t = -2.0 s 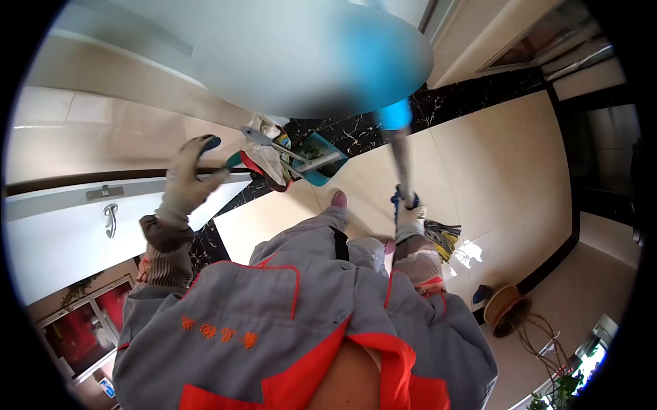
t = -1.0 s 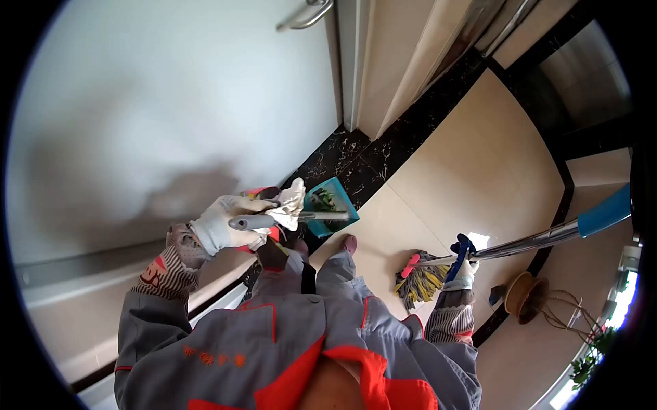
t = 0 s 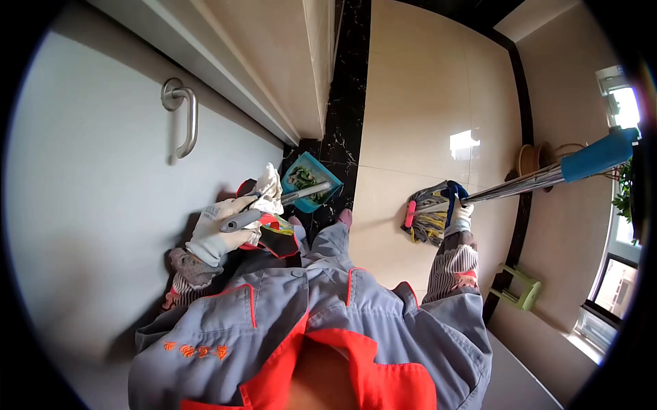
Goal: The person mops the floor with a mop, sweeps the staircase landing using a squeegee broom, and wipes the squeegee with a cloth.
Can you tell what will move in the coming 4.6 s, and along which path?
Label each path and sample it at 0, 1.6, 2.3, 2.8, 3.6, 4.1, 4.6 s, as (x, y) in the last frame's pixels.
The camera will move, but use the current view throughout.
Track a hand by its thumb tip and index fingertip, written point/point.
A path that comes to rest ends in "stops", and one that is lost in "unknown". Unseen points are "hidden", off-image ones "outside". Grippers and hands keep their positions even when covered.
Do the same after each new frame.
string mop with steel pole and blue grip: (458, 201) (445, 238) (412, 206) (336, 166) (395, 210) (420, 270) (404, 257)
teal long-handled dustpan with colorful bag and rag: (289, 197) (219, 153) (211, 120) (209, 96) (288, 161) stops
gray metal door with lever handle: (118, 205) (70, 237) (62, 184) (158, 174) stops
left hand: (259, 226)/(257, 198) (165, 134)/(159, 135) (163, 100)/(157, 88) (159, 97)/(164, 72) (308, 98)/(323, 105) (411, 246)/(413, 245) (371, 227)/(387, 227)
right hand: (452, 187)/(451, 183) (441, 228)/(441, 226) (402, 187)/(404, 188) (336, 164)/(339, 158) (367, 189)/(368, 186) (411, 262)/(413, 259) (371, 225)/(374, 225)

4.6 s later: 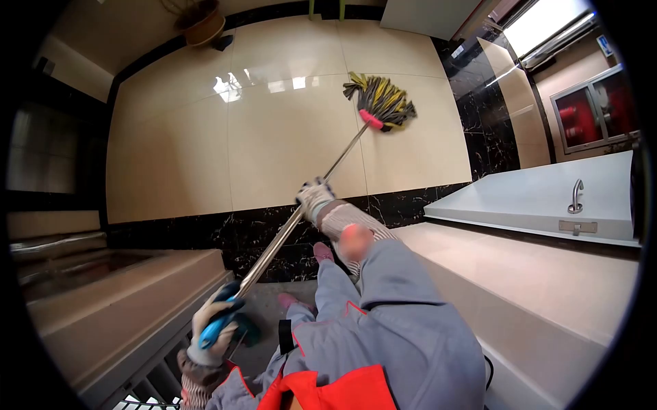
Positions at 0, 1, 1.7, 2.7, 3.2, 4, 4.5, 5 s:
string mop with steel pole and blue grip: (318, 184) (270, 206) (370, 198) (204, 337) (253, 277) (274, 230) stops
light gray metal door with lever handle and lock plate: (544, 200) (544, 200) (544, 200) hidden hidden (567, 188) (569, 172) (568, 164)
left hand: (239, 325)/(236, 306) (108, 369)/(111, 358) (262, 284)/(266, 265) outside (106, 398)/(107, 390) (55, 321)/(65, 331) (50, 304)/(61, 316) (44, 293)/(53, 300)
right hand: (303, 209)/(304, 203) (197, 289)/(197, 285) (361, 203)/(359, 198) (192, 382)/(190, 375) (216, 327)/(209, 309) (517, 208)/(521, 232) (500, 179)/(511, 198) (235, 266)/(232, 235)

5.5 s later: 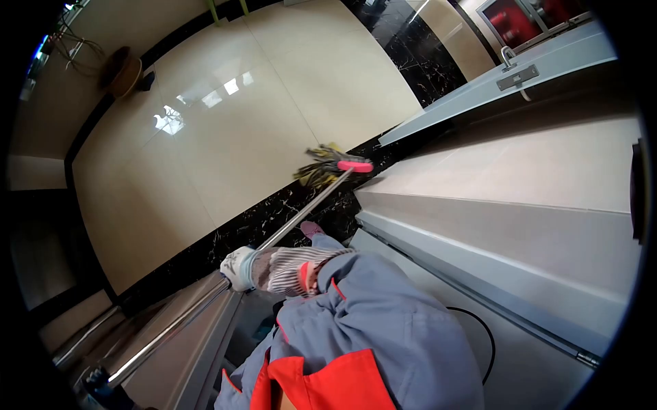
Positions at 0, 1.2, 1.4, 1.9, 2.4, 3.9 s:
string mop with steel pole and blue grip: (271, 241) (351, 192) (346, 189) (342, 211) (298, 237) (287, 239)
left hand: (90, 389)/(93, 385) (256, 253)/(254, 223) (263, 263)/(261, 226) (260, 300)/(261, 292) (177, 360)/(193, 356) (173, 394)/(187, 385)
right hand: (238, 282)/(240, 275) (328, 212)/(329, 208) (318, 210)/(319, 205) (320, 223)/(319, 219) (269, 274)/(267, 270) (275, 246)/(272, 240)

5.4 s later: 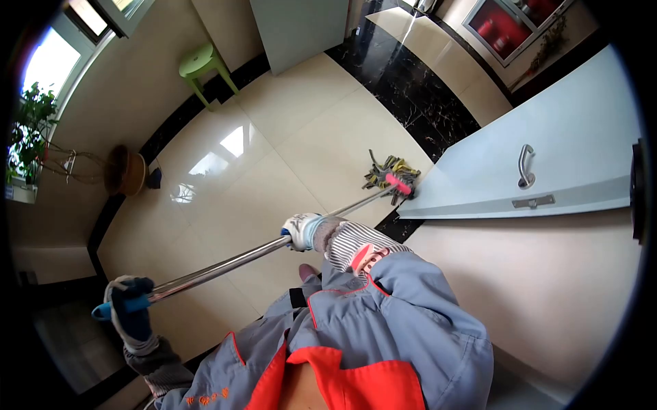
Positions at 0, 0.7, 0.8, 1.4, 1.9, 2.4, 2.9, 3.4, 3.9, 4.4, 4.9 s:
string mop with steel pole and blue grip: (313, 225) (332, 166) (321, 158) (315, 51) (325, 35) (352, 15) (375, 20) (311, 47) (345, 27) (387, 11) (450, 46)
left hand: (117, 293)/(130, 292) (198, 332)/(223, 337) (188, 298)/(219, 313) (171, 39)/(186, 53) (213, 16)/(228, 32) outside outside outside (245, 2)/(260, 5) outside outside/(408, 0)
right hand: (296, 248)/(294, 245) (302, 208)/(298, 204) (297, 200)/(294, 198) (292, 97)/(288, 96) (307, 72)/(305, 75) (333, 45)/(334, 47) (353, 55)/(354, 53) (273, 65)/(271, 68) (323, 45)/(322, 49) (357, 23)/(359, 22) (434, 81)/(432, 78)

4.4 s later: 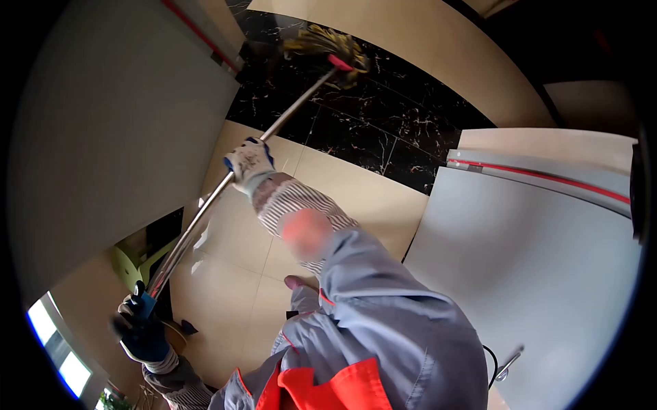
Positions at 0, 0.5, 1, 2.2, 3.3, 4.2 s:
string mop with steel pole and blue grip: (263, 139) (407, 165) (272, 127) (417, 177) (400, 205) (379, 237)
left hand: (114, 319)/(135, 331) (282, 266)/(301, 274) (131, 316)/(159, 328) (322, 296)/(311, 286) (272, 355)/(252, 364) (241, 358)/(239, 356)
right hand: (236, 178)/(236, 168) (386, 171)/(383, 164) (256, 159)/(253, 155) (384, 178)/(383, 173) (351, 205)/(349, 196) (342, 225)/(340, 220)

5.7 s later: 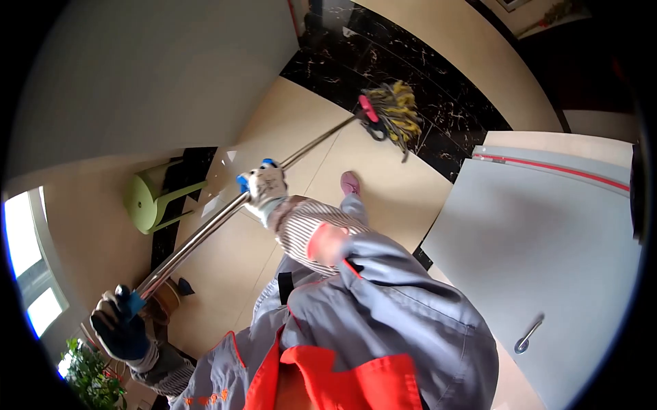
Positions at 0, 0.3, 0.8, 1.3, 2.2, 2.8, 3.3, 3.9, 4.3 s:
string mop with steel pole and blue grip: (277, 170) (211, 201) (298, 224) (372, 270) (250, 270) (247, 264) (280, 271) (336, 301) (264, 330)
left hand: (95, 317)/(114, 331) (119, 377)/(126, 370) (125, 357)/(146, 366) (238, 350)/(256, 353) (170, 403)/(185, 402) (152, 384)/(165, 388) (158, 370)/(172, 376) (235, 392)/(246, 390) outside
right hand: (248, 193)/(247, 187) (201, 227)/(199, 223) (263, 234)/(264, 226) (358, 246)/(355, 243) (237, 271)/(237, 265) (233, 276)/(234, 271) (261, 272)/(265, 267) (336, 270)/(335, 265) (262, 302)/(260, 299)

